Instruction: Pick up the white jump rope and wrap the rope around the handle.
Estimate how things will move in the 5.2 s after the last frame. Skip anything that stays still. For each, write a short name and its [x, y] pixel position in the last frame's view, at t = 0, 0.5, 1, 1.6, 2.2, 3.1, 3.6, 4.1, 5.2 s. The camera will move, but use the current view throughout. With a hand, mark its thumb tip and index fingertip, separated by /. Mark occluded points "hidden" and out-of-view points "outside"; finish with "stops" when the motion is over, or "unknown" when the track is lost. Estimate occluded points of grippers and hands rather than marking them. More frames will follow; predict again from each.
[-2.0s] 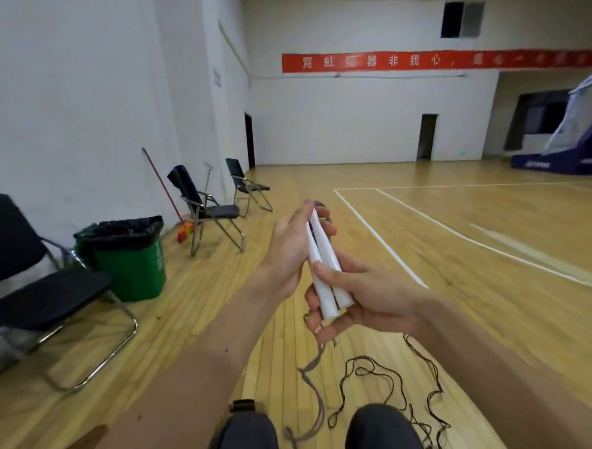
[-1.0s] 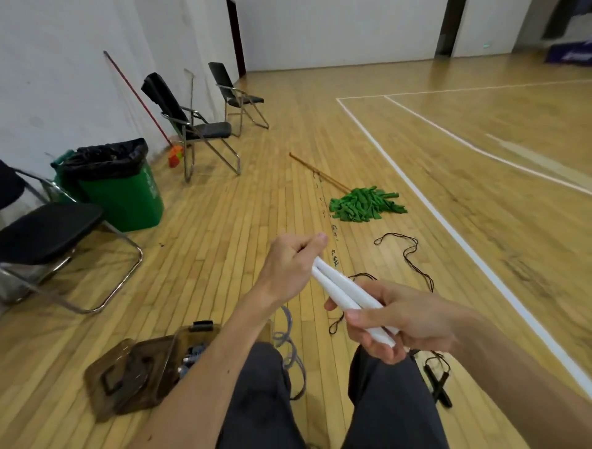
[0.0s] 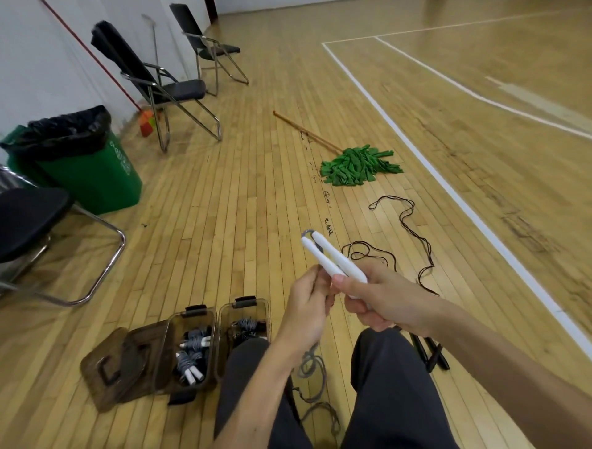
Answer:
white-handled jump rope with gray cord: [335, 262] [344, 305] [351, 333] [354, 293] [371, 243] [360, 311] [349, 334] [341, 280] [359, 271]
left hand: [324, 267]/[337, 285] [332, 313]/[318, 315] [356, 343]/[348, 319] [354, 261]/[354, 273] [349, 256]/[352, 282] [343, 304]/[331, 304] [350, 300]/[347, 303] [339, 264]/[334, 274] [337, 288]/[322, 299]
right hand: [330, 275]/[336, 292] [337, 315]/[351, 326] [350, 349]/[367, 352] [356, 314]/[369, 321] [367, 258]/[372, 274] [352, 321]/[370, 338] [354, 346]/[374, 358] [344, 302]/[354, 312] [353, 280]/[363, 296]

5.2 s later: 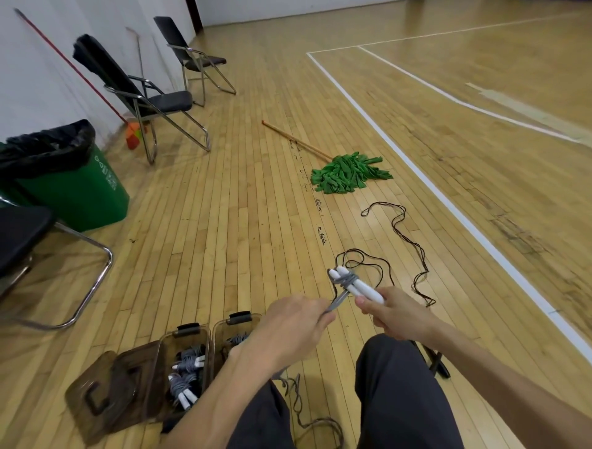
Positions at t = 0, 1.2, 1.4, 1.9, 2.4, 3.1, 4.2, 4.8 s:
white-handled jump rope with gray cord: [358, 288] [328, 349] [328, 319] [352, 268] [359, 281] [342, 339] [331, 314] [359, 284]
left hand: [337, 308]/[321, 320] [336, 305]/[335, 308] [321, 300]/[327, 306] [330, 288]/[335, 319] [332, 304]/[322, 310] [350, 317]/[340, 308] [320, 304]/[327, 320] [323, 306]/[326, 329]
right hand: [352, 297]/[363, 313] [329, 371]/[358, 371] [329, 361]/[354, 351] [340, 289]/[358, 307] [352, 295]/[355, 293] [336, 356]/[355, 357] [335, 353]/[328, 347] [356, 300]/[354, 298]

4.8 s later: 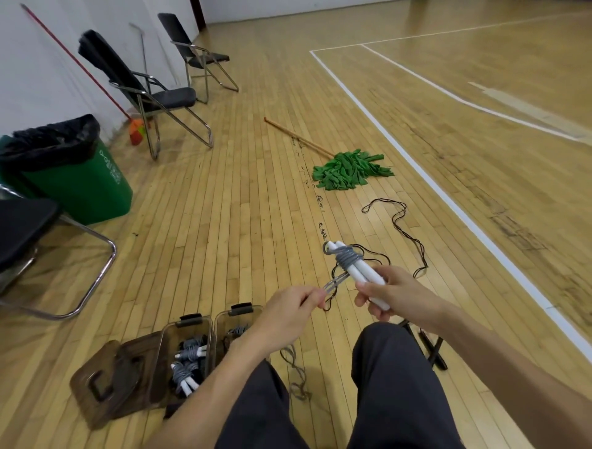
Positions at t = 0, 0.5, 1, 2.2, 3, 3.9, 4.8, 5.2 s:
white-handled jump rope with gray cord: [357, 268] [348, 294] [338, 315] [329, 294] [354, 260] [334, 336] [324, 315] [329, 270]
left hand: [322, 289]/[325, 310] [341, 290]/[328, 287] [346, 292]/[335, 285] [330, 285]/[335, 285] [334, 289]/[333, 317] [344, 321]/[333, 305] [324, 306]/[321, 302] [319, 270]/[334, 282]
right hand: [355, 283]/[353, 282] [343, 306]/[346, 311] [340, 330]/[350, 333] [336, 315]/[336, 318] [353, 273]/[359, 281] [341, 348]/[361, 355] [333, 344]/[344, 345] [336, 302]/[341, 306]

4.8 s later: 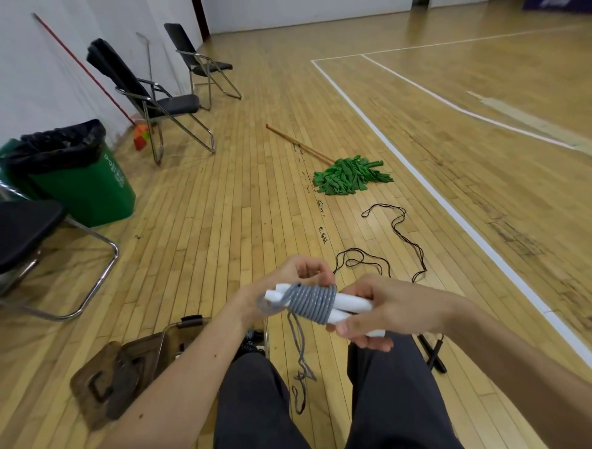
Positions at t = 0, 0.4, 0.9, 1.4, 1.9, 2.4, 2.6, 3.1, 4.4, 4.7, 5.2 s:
white-handled jump rope with gray cord: [324, 306] [329, 264] [349, 249] [349, 273] [338, 321] [333, 338] [327, 340] [322, 311] [345, 300] [339, 319] [328, 343]
left hand: [324, 298]/[321, 297] [319, 265]/[334, 276] [332, 281]/[335, 309] [342, 292]/[328, 296] [350, 306]/[344, 299] [343, 308]/[345, 303] [341, 308]/[346, 302] [353, 285]/[354, 298] [342, 303]/[326, 303] [348, 311]/[337, 299] [352, 320]/[346, 311]
right hand: [332, 331]/[342, 334] [335, 293]/[340, 297] [353, 270]/[357, 258] [354, 292]/[358, 295] [351, 337]/[365, 343] [350, 352]/[367, 355] [346, 355]/[363, 356] [326, 337]/[356, 343] [353, 318]/[365, 327] [351, 336]/[364, 342] [347, 360]/[363, 360]

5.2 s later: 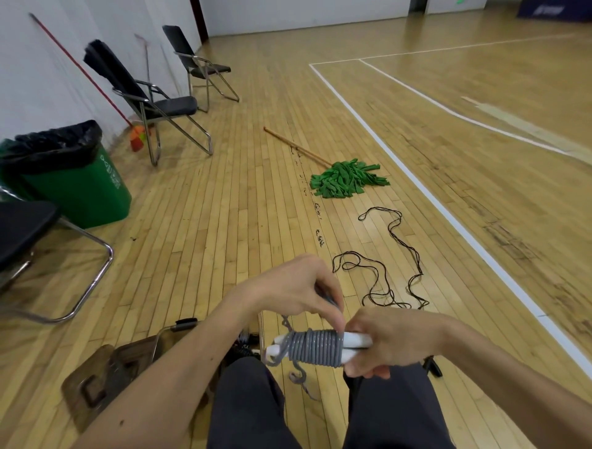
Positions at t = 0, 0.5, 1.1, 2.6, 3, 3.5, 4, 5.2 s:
white-handled jump rope with gray cord: [323, 348] [321, 274] [354, 244] [318, 322] [336, 277] [359, 264] [353, 317] [337, 307]
left hand: [347, 325]/[341, 316] [329, 271]/[336, 274] [335, 282]/[353, 288] [315, 296]/[312, 310] [335, 292]/[341, 309] [347, 308]/[347, 329] [357, 322]/[343, 309] [358, 288]/[328, 297]
right hand: [342, 365]/[358, 365] [324, 304]/[320, 312] [354, 268]/[362, 253] [335, 362]/[340, 351] [342, 312]/[347, 308] [357, 288]/[362, 289] [346, 337]/[364, 337] [355, 315]/[355, 334]

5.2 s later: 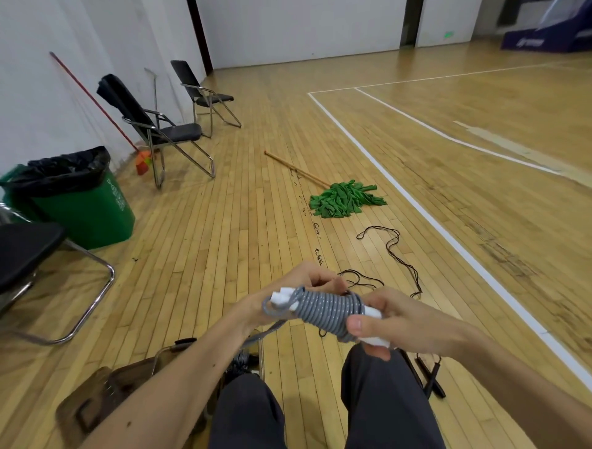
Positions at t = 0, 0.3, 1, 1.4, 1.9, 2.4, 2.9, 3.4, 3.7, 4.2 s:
white-handled jump rope with gray cord: [329, 314] [345, 279] [351, 287] [352, 323] [333, 363] [334, 325] [338, 280] [232, 302] [176, 357] [175, 367]
left hand: [348, 296]/[321, 307] [339, 286]/[339, 312] [350, 304]/[332, 316] [352, 322]/[339, 323] [360, 341]/[353, 330] [354, 300]/[357, 303] [327, 293]/[342, 289] [226, 292]/[233, 296] [171, 358]/[173, 357] [175, 366]/[174, 368]
right hand: [343, 317]/[346, 339] [356, 288]/[351, 308] [350, 297]/[365, 308] [340, 334]/[369, 344] [337, 375]/[372, 381] [350, 318]/[356, 346] [335, 296]/[347, 288] [256, 351]/[263, 304] [194, 359]/[181, 343] [188, 378]/[180, 360]

